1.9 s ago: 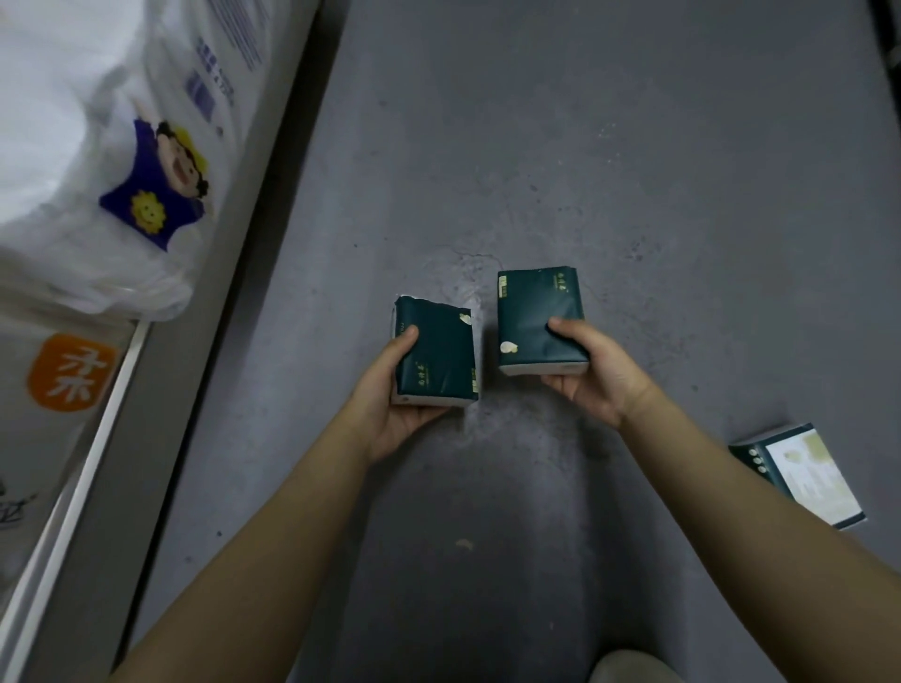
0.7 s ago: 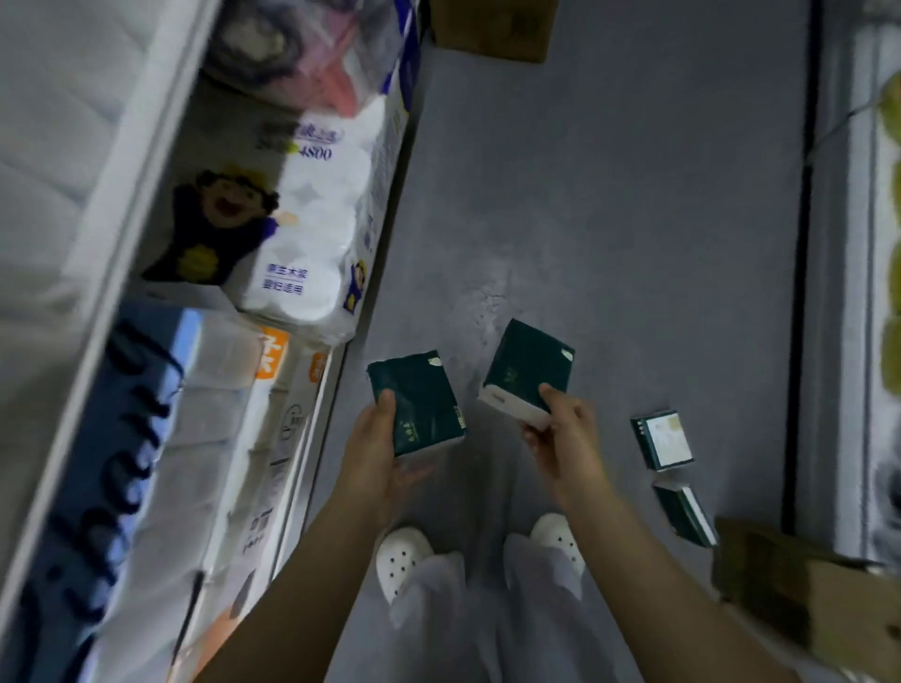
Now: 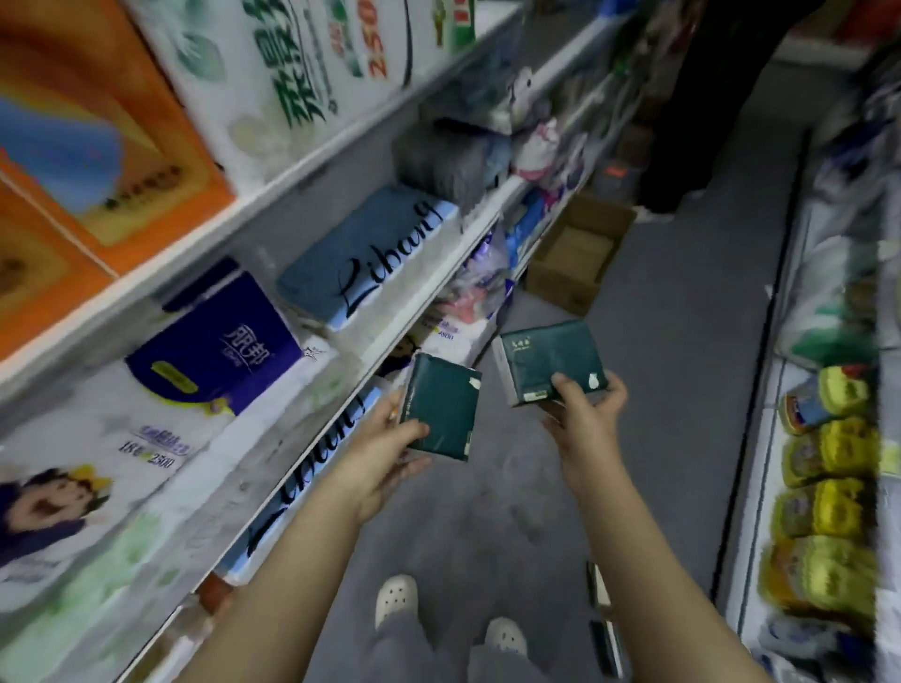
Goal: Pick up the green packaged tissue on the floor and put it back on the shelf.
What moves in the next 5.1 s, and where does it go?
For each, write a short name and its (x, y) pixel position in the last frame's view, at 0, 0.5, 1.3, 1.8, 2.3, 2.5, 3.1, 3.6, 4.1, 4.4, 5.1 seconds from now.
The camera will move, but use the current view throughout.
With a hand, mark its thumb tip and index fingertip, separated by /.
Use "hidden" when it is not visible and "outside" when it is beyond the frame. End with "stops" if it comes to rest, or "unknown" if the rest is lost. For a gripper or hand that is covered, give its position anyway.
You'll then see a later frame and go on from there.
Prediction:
dark green tissue pack: (441, 406) (204, 457) hidden hidden hidden hidden hidden hidden hidden hidden hidden
dark green tissue pack: (550, 363) (321, 342) hidden hidden hidden hidden hidden hidden hidden hidden hidden
left hand: (425, 432)/(425, 395) (153, 478)/(159, 458) unknown
right hand: (556, 376)/(590, 369) (397, 335)/(415, 325) outside unknown

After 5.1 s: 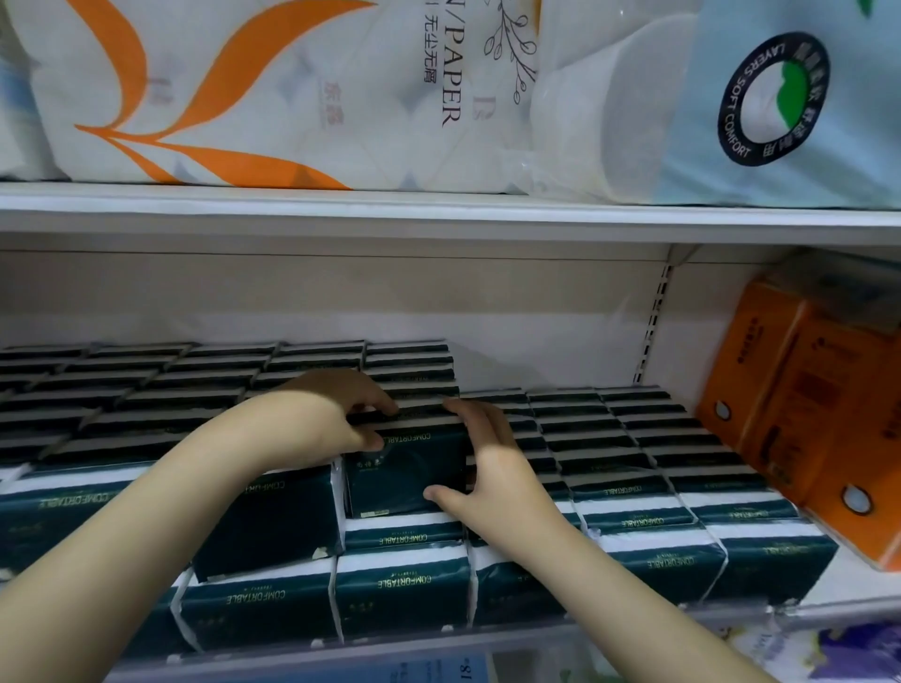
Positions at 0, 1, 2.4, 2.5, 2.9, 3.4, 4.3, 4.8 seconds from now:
dark green tissue pack: (405, 466) (529, 522) hidden hidden hidden hidden hidden hidden
left hand: (387, 440)/(407, 403) outside unknown
right hand: (422, 486)/(441, 396) outside unknown

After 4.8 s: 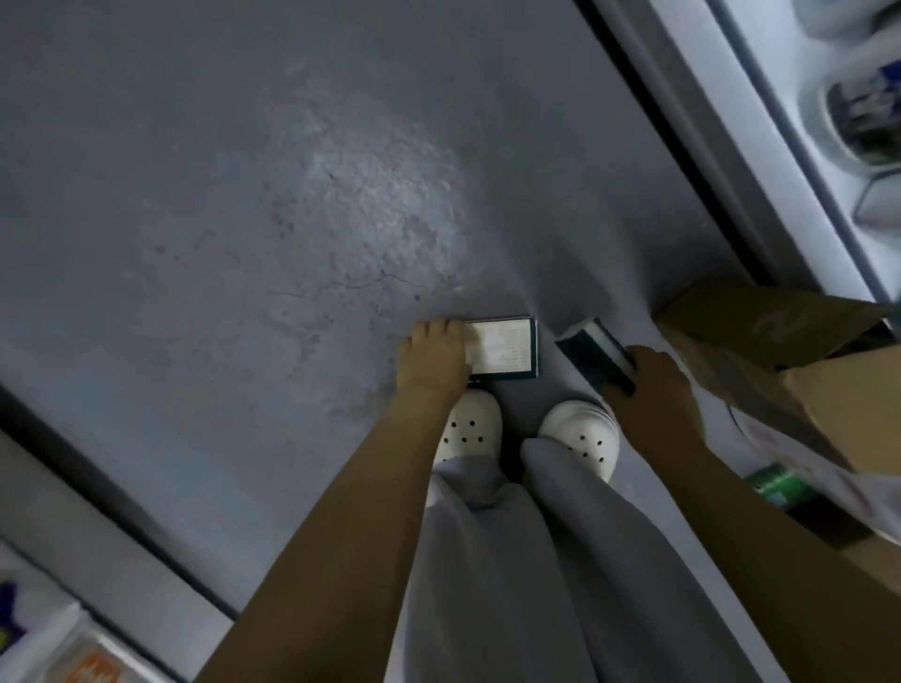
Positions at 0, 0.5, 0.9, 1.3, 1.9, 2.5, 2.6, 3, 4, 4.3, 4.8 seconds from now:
dark green tissue pack with white label: (493, 348) (512, 363) (373, 265) hidden hidden hidden hidden hidden hidden hidden hidden
dark green tissue pack: (600, 356) (582, 364) (600, 221) hidden hidden hidden hidden hidden hidden hidden hidden
left hand: (462, 362)/(455, 321) (485, 360)/(488, 325) (359, 289)/(206, 202) unknown
right hand: (607, 386)/(620, 369) (585, 381)/(602, 371) (669, 231)/(671, 194) unknown

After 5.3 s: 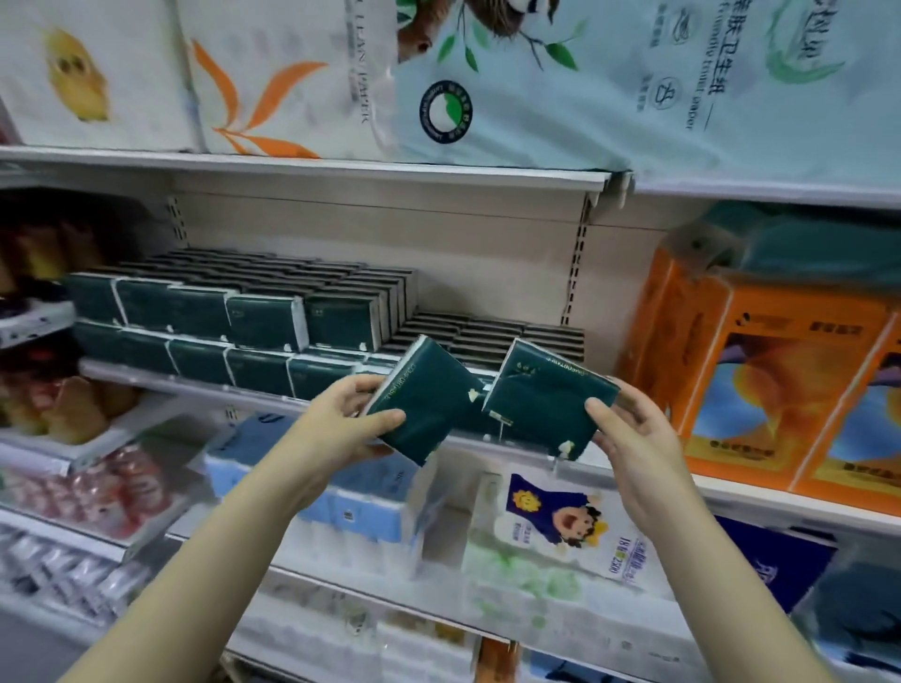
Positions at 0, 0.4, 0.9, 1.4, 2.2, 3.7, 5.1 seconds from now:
dark green tissue pack with white label: (422, 399) (417, 350) (386, 335) (340, 323) (337, 329) stops
dark green tissue pack: (549, 399) (524, 353) (472, 338) (416, 328) (415, 330) (441, 296) (385, 261)
left hand: (400, 417)/(398, 389) (397, 343)/(395, 325) (368, 321)/(364, 308) (328, 314)/(332, 295) (314, 348)/(327, 308) (384, 270)/(395, 262) (329, 292)/(351, 276)
right hand: (587, 404)/(595, 378) (554, 347)/(565, 319) (498, 330)/(508, 308) (438, 322)/(462, 304) (436, 326)/(455, 309) (458, 289)/(474, 278) (344, 303)/(355, 293)

